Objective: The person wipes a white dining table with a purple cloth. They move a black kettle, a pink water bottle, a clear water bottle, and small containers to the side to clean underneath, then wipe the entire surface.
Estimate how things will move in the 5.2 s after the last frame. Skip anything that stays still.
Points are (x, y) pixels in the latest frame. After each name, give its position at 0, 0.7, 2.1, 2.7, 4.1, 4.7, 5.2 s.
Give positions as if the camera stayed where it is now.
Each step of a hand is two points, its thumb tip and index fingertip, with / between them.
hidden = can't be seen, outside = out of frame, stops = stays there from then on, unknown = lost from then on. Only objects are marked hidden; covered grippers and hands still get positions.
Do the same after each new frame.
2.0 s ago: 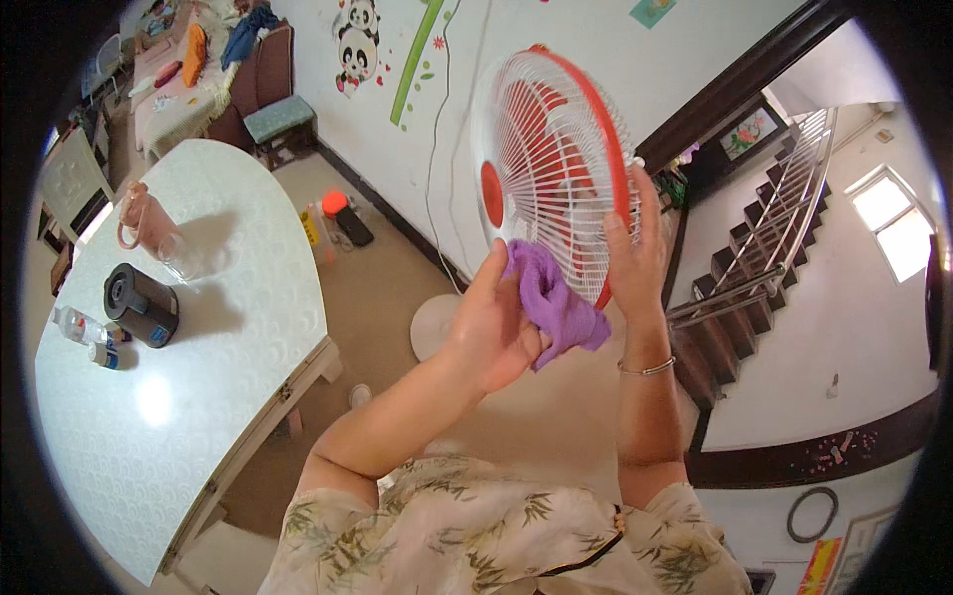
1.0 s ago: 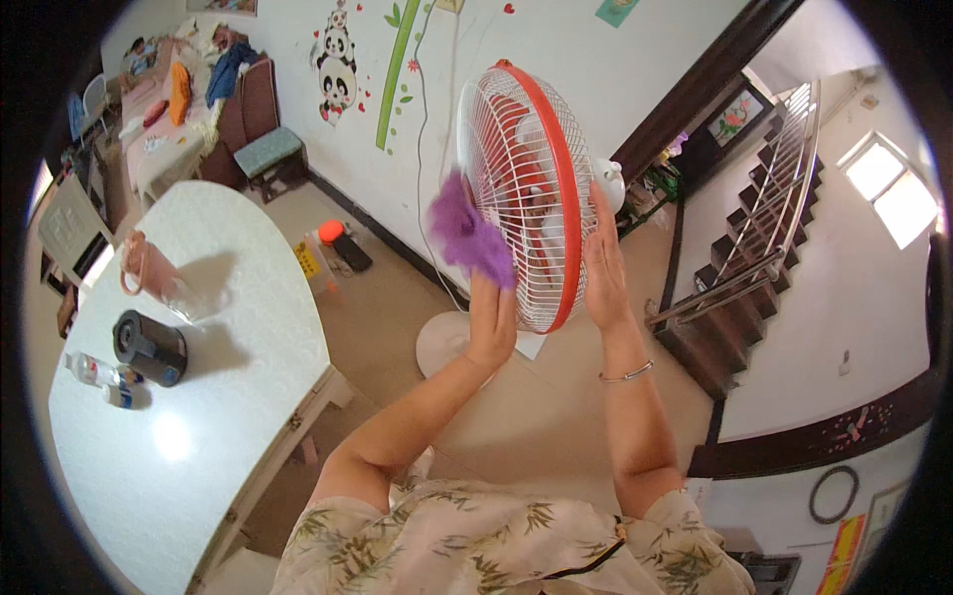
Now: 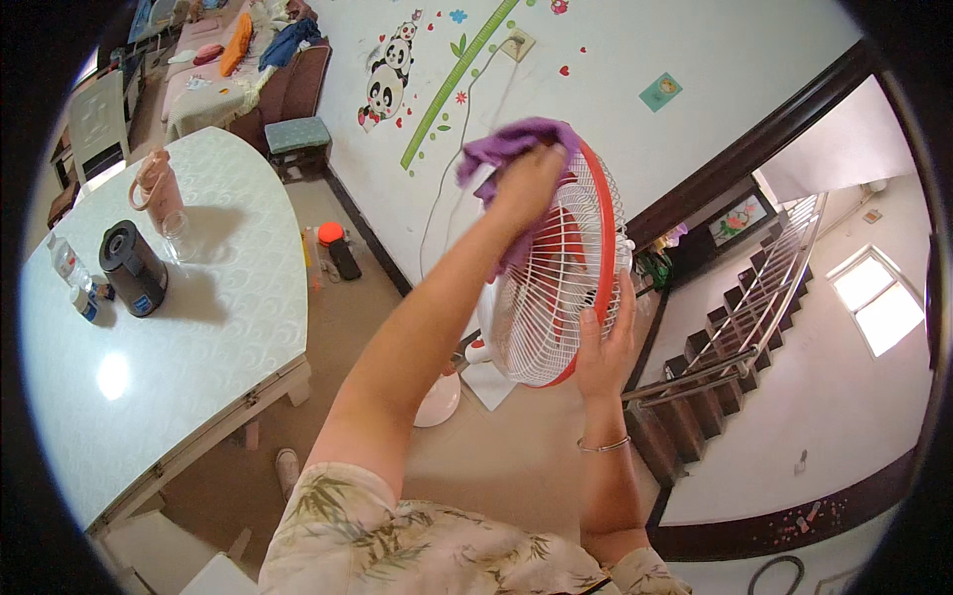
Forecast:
purple cloth: (514, 161) (473, 324) (257, 296) (235, 247) (262, 360) (265, 344) (191, 357)
left hand: (558, 151)/(555, 164) (452, 305)/(483, 308) (209, 305)/(213, 253) (180, 282)/(170, 253) (187, 410)/(168, 385) (180, 420)/(161, 397) (169, 427)/(149, 402)
right hand: (588, 310)/(624, 274) (597, 313)/(631, 279) (351, 244)/(333, 242) (292, 243)/(295, 226) (269, 387)/(265, 353) (265, 367)/(256, 332) (189, 384)/(178, 356)

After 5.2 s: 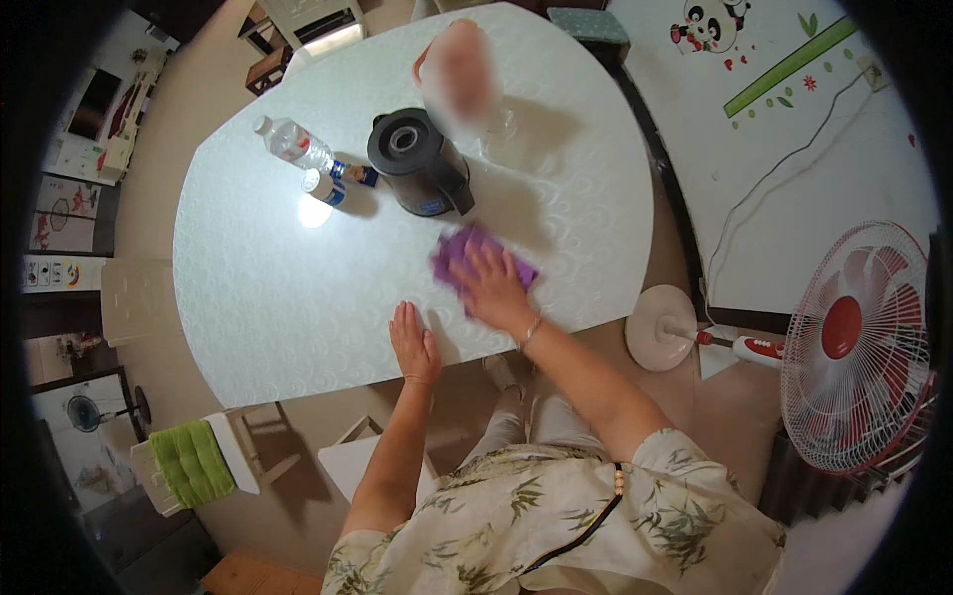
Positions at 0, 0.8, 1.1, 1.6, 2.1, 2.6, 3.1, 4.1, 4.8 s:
purple cloth: (481, 265) (621, 248) (611, 267) (612, 129) (587, 165) (601, 101) (612, 253) (434, 248) (450, 288)
left hand: (427, 332)/(409, 304) (430, 323)/(414, 298) (451, 308)/(433, 283) (487, 279)/(466, 253) (490, 277)/(469, 249) (491, 275)/(470, 249) (465, 308)/(452, 283) (431, 381)/(410, 349) (423, 378)/(409, 351)
right hand: (469, 293)/(462, 261) (600, 264)/(615, 235) (591, 289)/(608, 256) (595, 149)/(603, 121) (570, 199)/(565, 164) (578, 121)/(585, 96) (593, 281)/(592, 246) (429, 285)/(426, 239) (469, 207)/(488, 184)

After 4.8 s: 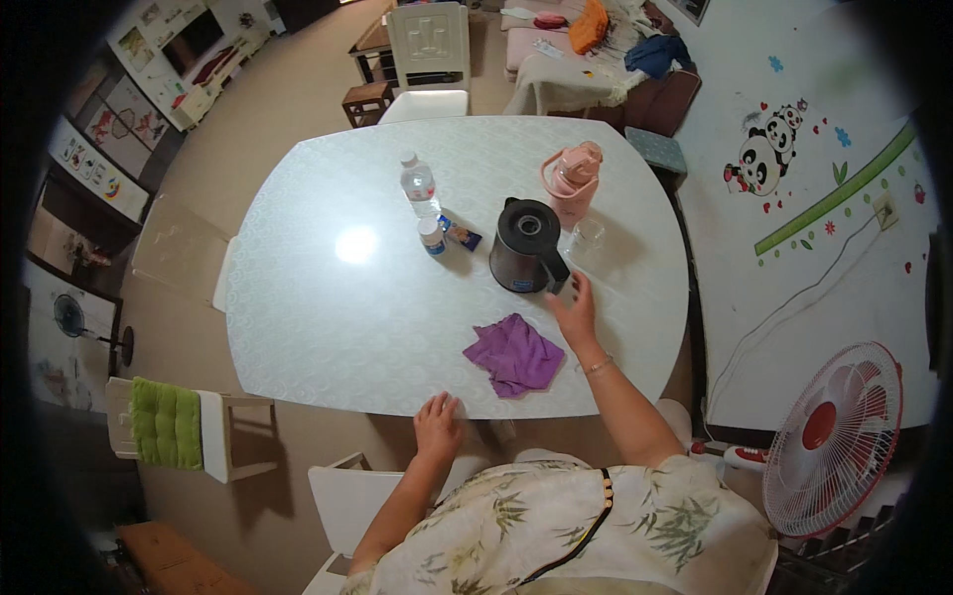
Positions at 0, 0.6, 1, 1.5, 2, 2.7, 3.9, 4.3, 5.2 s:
purple cloth: (515, 354) (518, 345) (536, 285) (543, 321) (597, 290) (546, 333) (549, 314) (556, 300) (518, 265)
black kettle: (527, 247) (568, 294) (576, 307) (588, 319) (596, 326) (601, 327) (620, 305) (646, 273) (647, 275)
left hand: (459, 426)/(456, 399) (528, 380)/(531, 347) (529, 294)/(534, 289) (547, 329)/(549, 317) (591, 288)/(603, 296) (542, 339)/(552, 334) (544, 335)/(538, 308) (562, 327)/(562, 298) (525, 297)/(524, 265)
right hand: (549, 293)/(568, 279) (590, 333)/(600, 333) (605, 349)/(611, 348) (622, 358)/(622, 351) (641, 339)/(639, 323) (624, 365)/(631, 359) (630, 334)/(629, 339) (651, 305)/(651, 308) (577, 390)/(594, 365)

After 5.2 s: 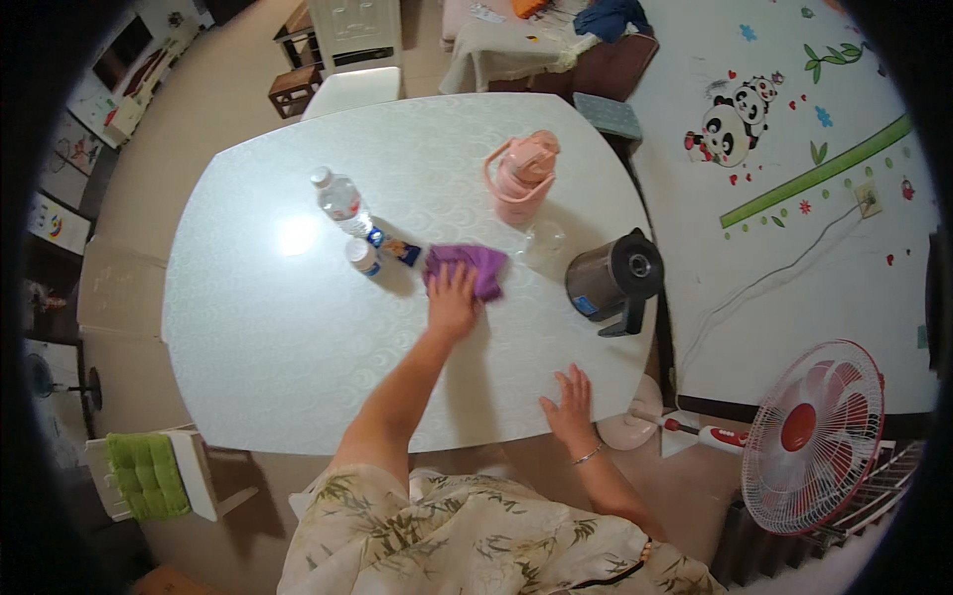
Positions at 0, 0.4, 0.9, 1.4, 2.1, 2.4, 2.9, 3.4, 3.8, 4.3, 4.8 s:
purple cloth: (466, 271) (331, 318) (329, 315) (359, 320) (405, 350) (363, 324) (366, 295) (367, 268) (457, 249) (282, 285) (294, 315)
small white bottle with blue label: (363, 257) (363, 257) (364, 254) (430, 319) (419, 325) (520, 293) stops
blue snack packet: (395, 247) (395, 247) (395, 247) (395, 247) (395, 247) (395, 247) (392, 245) (505, 259) stops
clear water bottle: (343, 202) (343, 202) (343, 202) (343, 202) (343, 202) (343, 202) (343, 202) (343, 202) (343, 202) (343, 202) (380, 194)
left hand: (477, 304)/(473, 270) (359, 340)/(338, 314) (355, 341)/(335, 311) (373, 341)/(364, 321) (392, 343)/(403, 333) (373, 349)/(365, 330) (386, 326)/(367, 293) (388, 303)/(372, 264) (462, 286)/(465, 254) (302, 311)/(288, 285) (316, 340)/(298, 313)
right hand: (543, 400)/(559, 374) (530, 384)/(545, 361) (364, 269)/(369, 237) (438, 308)/(449, 293) (438, 326)/(450, 304) (515, 295)/(527, 265) (414, 272)/(422, 252) (455, 316)/(482, 295) (470, 405)/(480, 392) (402, 293)/(419, 272) (382, 204)/(412, 177)

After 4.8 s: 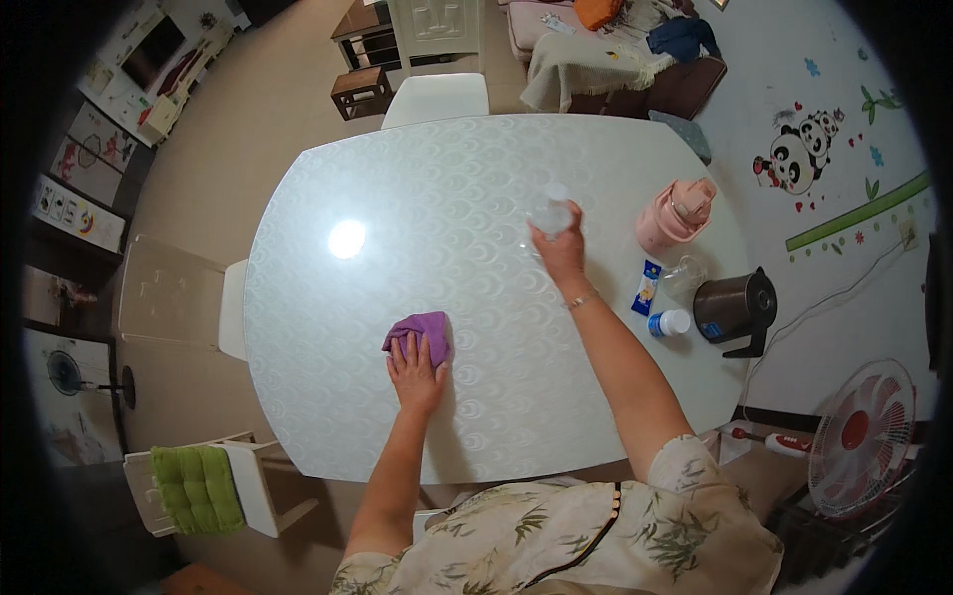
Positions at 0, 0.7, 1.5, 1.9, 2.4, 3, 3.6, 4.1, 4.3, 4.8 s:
purple cloth: (418, 338) (472, 229) (521, 336) (498, 306) (465, 229) (531, 280) (509, 346) (591, 392) (574, 402) (399, 367)
clear water bottle: (548, 220) (633, 238) stops
left hand: (445, 365)/(423, 336) (494, 253)/(482, 230) (379, 397)/(360, 377) (383, 401)/(357, 383) unknown
right hand: (534, 227)/(567, 202) (613, 318)/(644, 294) (510, 353)/(507, 325) (486, 329)/(486, 302) (442, 244)/(449, 219) (513, 297)/(528, 270) (486, 363)/(503, 339) (575, 406)/(588, 385) (554, 412)/(571, 392) (383, 389)/(389, 363)

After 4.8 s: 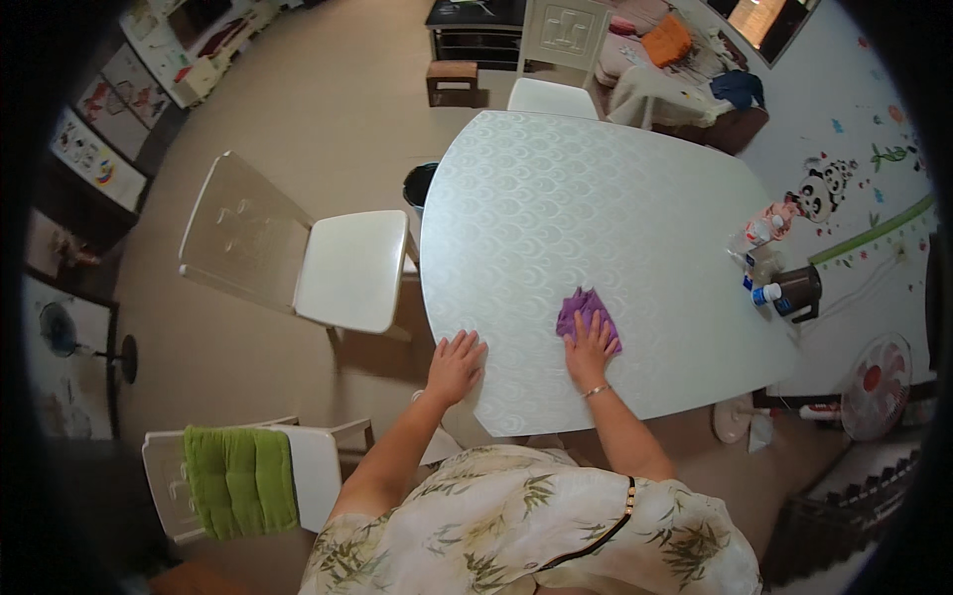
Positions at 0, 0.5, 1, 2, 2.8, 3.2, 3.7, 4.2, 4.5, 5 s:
purple cloth: (588, 320) (543, 346) (537, 370) (532, 304) (535, 306) (531, 307) (475, 197) (464, 190) (485, 167) (500, 158)
left hand: (477, 371)/(482, 345) (446, 367)/(464, 352) (442, 344)/(456, 328) (460, 303)/(469, 281) (472, 295)/(480, 273) (528, 309)/(544, 294) (472, 205)/(473, 183) (463, 203)/(470, 174) (482, 180)/(494, 155) (492, 178)/(514, 151)
right hand: (566, 343)/(577, 317) (521, 366)/(535, 341) (512, 383)/(527, 358) (514, 320)/(523, 291) (509, 326)/(526, 300) (538, 356)/(564, 345) (518, 388)/(546, 379) (539, 435)/(573, 444) (584, 349)/(619, 337) (609, 314)/(635, 311)

